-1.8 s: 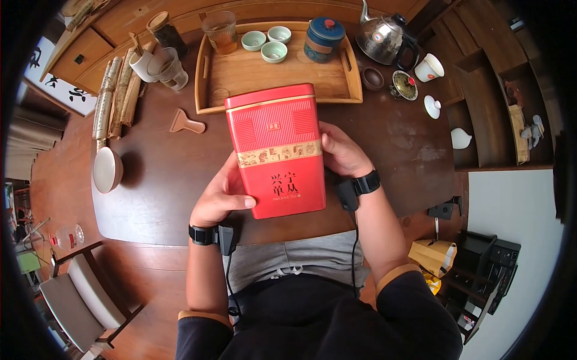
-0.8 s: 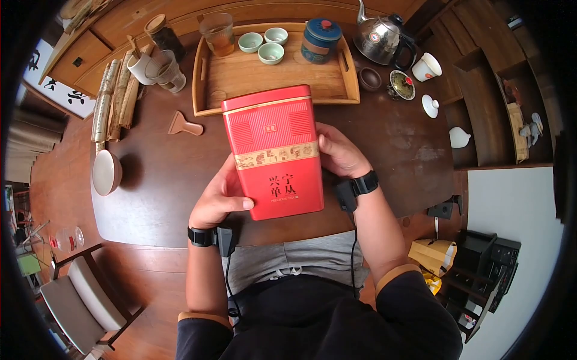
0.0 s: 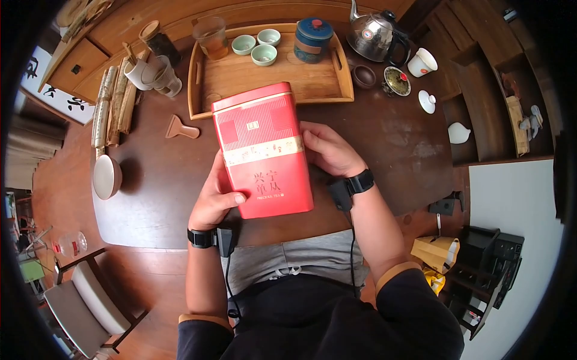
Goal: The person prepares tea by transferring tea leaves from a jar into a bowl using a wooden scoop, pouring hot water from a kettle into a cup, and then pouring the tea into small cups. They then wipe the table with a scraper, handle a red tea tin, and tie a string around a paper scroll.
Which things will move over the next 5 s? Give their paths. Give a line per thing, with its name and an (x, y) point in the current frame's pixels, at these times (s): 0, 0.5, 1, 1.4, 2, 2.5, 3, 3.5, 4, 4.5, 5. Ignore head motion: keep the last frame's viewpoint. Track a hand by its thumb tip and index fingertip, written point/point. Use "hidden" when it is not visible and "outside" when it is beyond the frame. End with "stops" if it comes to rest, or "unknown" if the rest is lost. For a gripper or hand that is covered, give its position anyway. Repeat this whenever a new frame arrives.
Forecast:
red tea tin with gold band: (263, 150) (265, 155) (263, 153) (263, 153) (265, 155) (268, 147) (273, 152) (273, 151) (275, 160) (275, 159) (270, 161)
right hand: (304, 133)/(280, 129) (308, 140)/(281, 131) (304, 130)/(281, 126) (304, 129)/(282, 129) (311, 138)/(282, 129) (319, 142)/(282, 123) (326, 147)/(278, 124) (324, 147)/(278, 125) (323, 155)/(275, 121) (324, 155)/(277, 120) (308, 156)/(278, 115)

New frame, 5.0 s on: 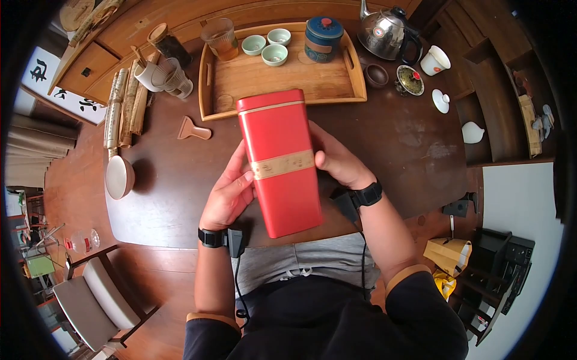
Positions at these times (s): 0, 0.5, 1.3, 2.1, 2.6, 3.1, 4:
red tea tin with gold band: (281, 163) (273, 162) (274, 162) (274, 162) (274, 162) (270, 166) (267, 168)
left hand: (251, 170)/(255, 142) (253, 202)/(252, 142) (255, 205)/(251, 140) unknown
right hand: (318, 159)/(289, 116) (299, 160)/(289, 116) (297, 161)/(288, 117) (299, 162)/(287, 117) (296, 161)/(287, 119) (293, 163)/(288, 119) (293, 164)/(283, 130)

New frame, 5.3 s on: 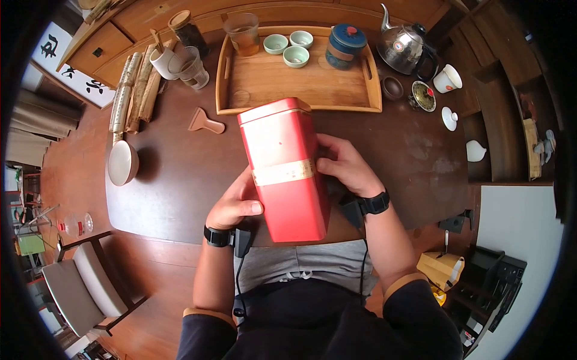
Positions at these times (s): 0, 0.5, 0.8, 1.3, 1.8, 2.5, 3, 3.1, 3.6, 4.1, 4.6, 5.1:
red tea tin with gold band: (285, 170) (283, 165) (285, 163) (284, 163) (283, 168) (281, 162) (281, 160) (283, 158) (287, 157) (291, 166) stops
left hand: (262, 207)/(272, 158) (252, 195)/(271, 160) (252, 184)/(275, 159) (237, 171)/(262, 151) (232, 169)/(260, 153) (234, 167)/(261, 150) (238, 166)/(263, 149) (241, 166)/(264, 148) (252, 185)/(264, 140) (268, 211)/(263, 138) stops
right hand: (311, 162)/(299, 139) (313, 153)/(301, 134) (317, 149)/(304, 128) (326, 149)/(309, 125) (322, 157)/(308, 126) (322, 146)/(308, 127) (325, 143)/(307, 128) (326, 141)/(308, 129) (327, 140)/(310, 127) (320, 145)/(306, 130) stops

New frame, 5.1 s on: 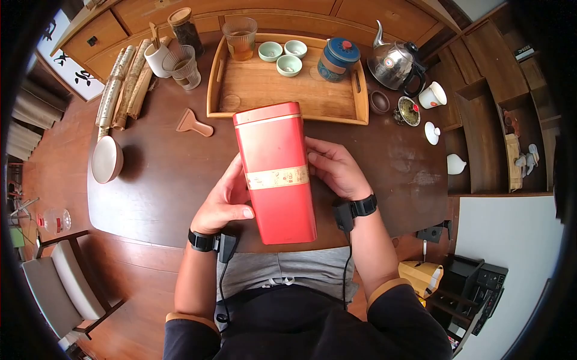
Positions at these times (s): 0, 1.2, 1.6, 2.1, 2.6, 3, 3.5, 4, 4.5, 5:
red tea tin with gold band: (277, 174) (270, 168) (267, 163) (281, 165) (284, 167) (283, 167) (280, 167) stops
left hand: (257, 215)/(253, 145) (246, 208)/(248, 149) (227, 176)/(244, 153) (235, 169)/(249, 146) (239, 168)/(253, 146) (240, 167)/(253, 148) (237, 178)/(253, 149) (239, 178)/(251, 147) (238, 175)/(248, 145) unknown
right hand: (309, 155)/(296, 139) (309, 155)/(295, 138) (314, 150)/(299, 133) (329, 155)/(303, 134) (331, 159)/(303, 134) (329, 158)/(304, 134) (326, 154)/(303, 132) (324, 154)/(304, 132) stops

